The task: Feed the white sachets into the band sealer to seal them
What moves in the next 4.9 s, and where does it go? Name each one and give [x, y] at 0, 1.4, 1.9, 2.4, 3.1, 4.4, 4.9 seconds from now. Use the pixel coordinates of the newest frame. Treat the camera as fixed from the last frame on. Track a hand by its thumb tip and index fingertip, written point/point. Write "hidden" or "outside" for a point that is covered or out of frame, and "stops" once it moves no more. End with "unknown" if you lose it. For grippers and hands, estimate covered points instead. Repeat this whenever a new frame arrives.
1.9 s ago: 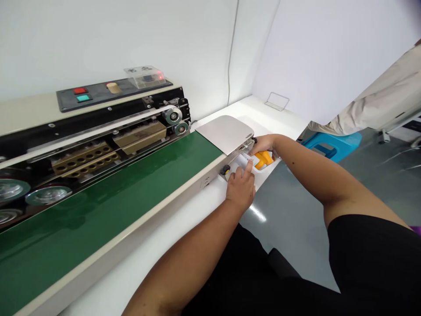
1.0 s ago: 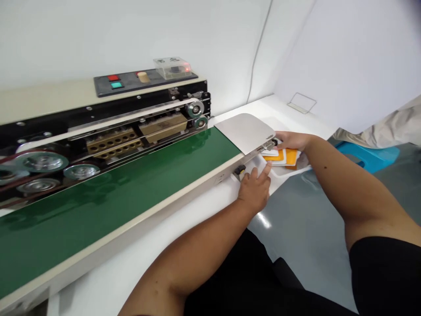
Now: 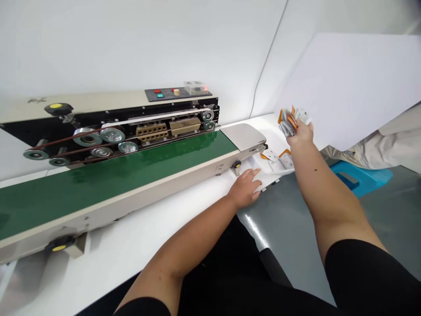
bunch of white and orange sachets: [293, 120] [181, 219] [170, 216] stops
left hand: [258, 192]/[261, 186] [177, 237]/[173, 210] [173, 230]/[170, 206] [172, 230]/[169, 207] [276, 206]/[284, 193] [267, 185]/[275, 176] [267, 184]/[272, 175]
right hand: [297, 116]/[304, 111] [194, 227]/[183, 218] [269, 152]/[271, 146] [267, 154]/[270, 150] [274, 152]/[277, 152] unknown

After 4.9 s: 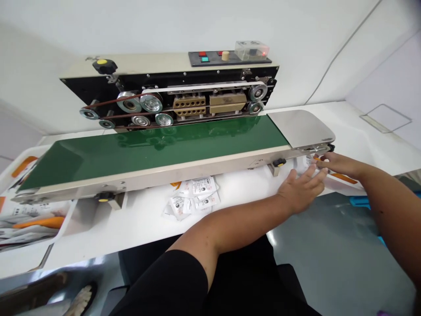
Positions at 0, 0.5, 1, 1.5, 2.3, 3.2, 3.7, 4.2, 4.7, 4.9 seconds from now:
bunch of white and orange sachets: [322, 167] [316, 167] [322, 166] [322, 165] [392, 123] [234, 182] stops
orange sachet: hidden hidden hidden hidden [328, 167] hidden hidden hidden [332, 172] [337, 174]
left hand: [309, 192]/[320, 183] [306, 192]/[316, 182] [305, 190]/[312, 181] [306, 190]/[312, 181] [314, 207]/[322, 205] [238, 207]/[239, 188] stops
right hand: [309, 161]/[310, 159] [298, 160]/[295, 154] [311, 162]/[303, 158] [312, 163]/[297, 157] [375, 128]/[411, 114] [234, 195]/[232, 176] [340, 159]/[342, 150] [319, 184]/[314, 173] [317, 181]/[320, 174] [317, 178]/[322, 171]

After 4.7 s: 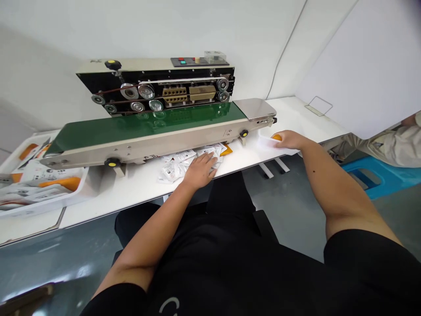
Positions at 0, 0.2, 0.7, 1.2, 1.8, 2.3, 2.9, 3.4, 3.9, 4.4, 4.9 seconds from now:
orange sachet: [278, 137] [279, 137] [232, 145] [212, 156] [227, 153] [222, 157] [219, 159] [206, 101] [154, 105] stops
left hand: [215, 170]/[217, 159] [215, 170]/[217, 159] [195, 177]/[199, 172] [173, 167]/[163, 158] [177, 166]/[171, 157] [171, 175]/[165, 161] stops
right hand: [271, 147]/[274, 143] [270, 143]/[275, 141] [245, 151]/[239, 146] [217, 166]/[208, 156] [237, 150]/[235, 148] [230, 152]/[234, 148] [234, 150]/[237, 148] [241, 98]/[249, 94] unknown

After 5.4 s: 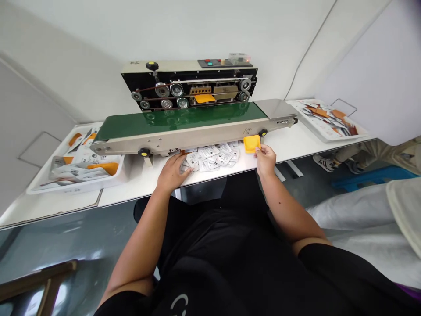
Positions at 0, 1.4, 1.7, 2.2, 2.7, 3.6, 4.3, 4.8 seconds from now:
orange sachet: [205, 98] [161, 95] [84, 127] hidden hidden hidden hidden hidden
orange sachet: [252, 143] [246, 149] [246, 151] [258, 135] [270, 93] [101, 120] stops
left hand: [192, 168]/[187, 156] [139, 104]/[137, 116] [74, 133]/[67, 138] [147, 164]/[146, 158] [174, 170]/[175, 166] [175, 171]/[176, 168] [200, 173]/[195, 157] [191, 170]/[182, 153]
right hand: [256, 147]/[257, 146] [249, 150]/[249, 150] [250, 152]/[251, 151] [258, 142]/[263, 139] [268, 104]/[277, 101] [259, 88]/[264, 80] [218, 166]/[214, 154] [222, 165]/[217, 154]

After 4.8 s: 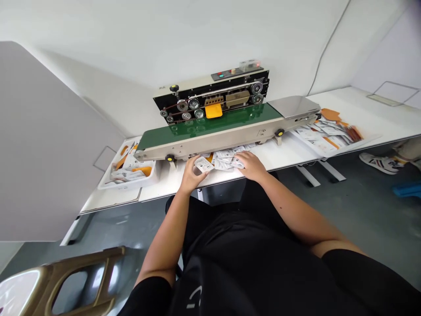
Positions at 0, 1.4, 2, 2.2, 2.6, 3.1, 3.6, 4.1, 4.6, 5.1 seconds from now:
white sachet: [237, 162] [259, 150] [288, 86] [274, 91] [247, 101] stops
white sachet: [204, 165] [196, 162] [198, 163] [198, 164] [197, 161] [231, 115] [177, 117] stops
white sachet: hidden hidden hidden hidden hidden hidden [247, 159] [248, 166] [255, 151] [281, 97]
left hand: [208, 171]/[200, 156] [194, 162]/[192, 164] [195, 163]/[194, 164] [195, 163]/[194, 165] [195, 163]/[194, 164] [203, 169]/[201, 166] [202, 167]/[202, 164] [212, 175]/[212, 167] [210, 173]/[210, 167] [209, 172]/[210, 167]
right hand: [238, 166]/[233, 156] [262, 149]/[259, 141] [281, 94]/[286, 97] unknown

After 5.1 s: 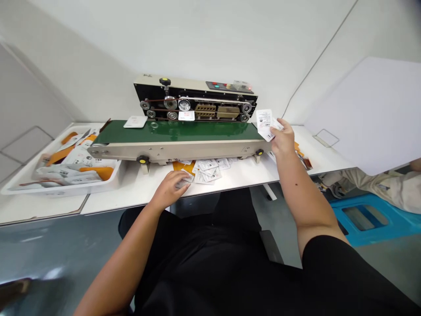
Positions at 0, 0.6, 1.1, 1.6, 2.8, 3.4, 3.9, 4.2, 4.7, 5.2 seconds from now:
white sachet: [185, 179] [198, 181] [263, 114] [258, 112] [160, 123] [160, 123] [160, 123] [160, 123] [160, 123] hidden
white sachet: [266, 124] [237, 177] [262, 158] [262, 158] [212, 121] stops
left hand: [189, 184]/[191, 178] [198, 181]/[194, 181] [247, 118]/[243, 118] [250, 118]/[247, 118] [191, 173]/[182, 164] [194, 170]/[192, 164] [198, 175]/[193, 163] stops
right hand: [268, 127]/[275, 120] [231, 178]/[234, 175] [245, 162]/[245, 165] [249, 166]/[244, 161] [231, 167]/[231, 160] [207, 165]/[210, 162] [212, 161]/[213, 161] [211, 171]/[213, 162] [197, 179]/[196, 165] [200, 180]/[202, 164]

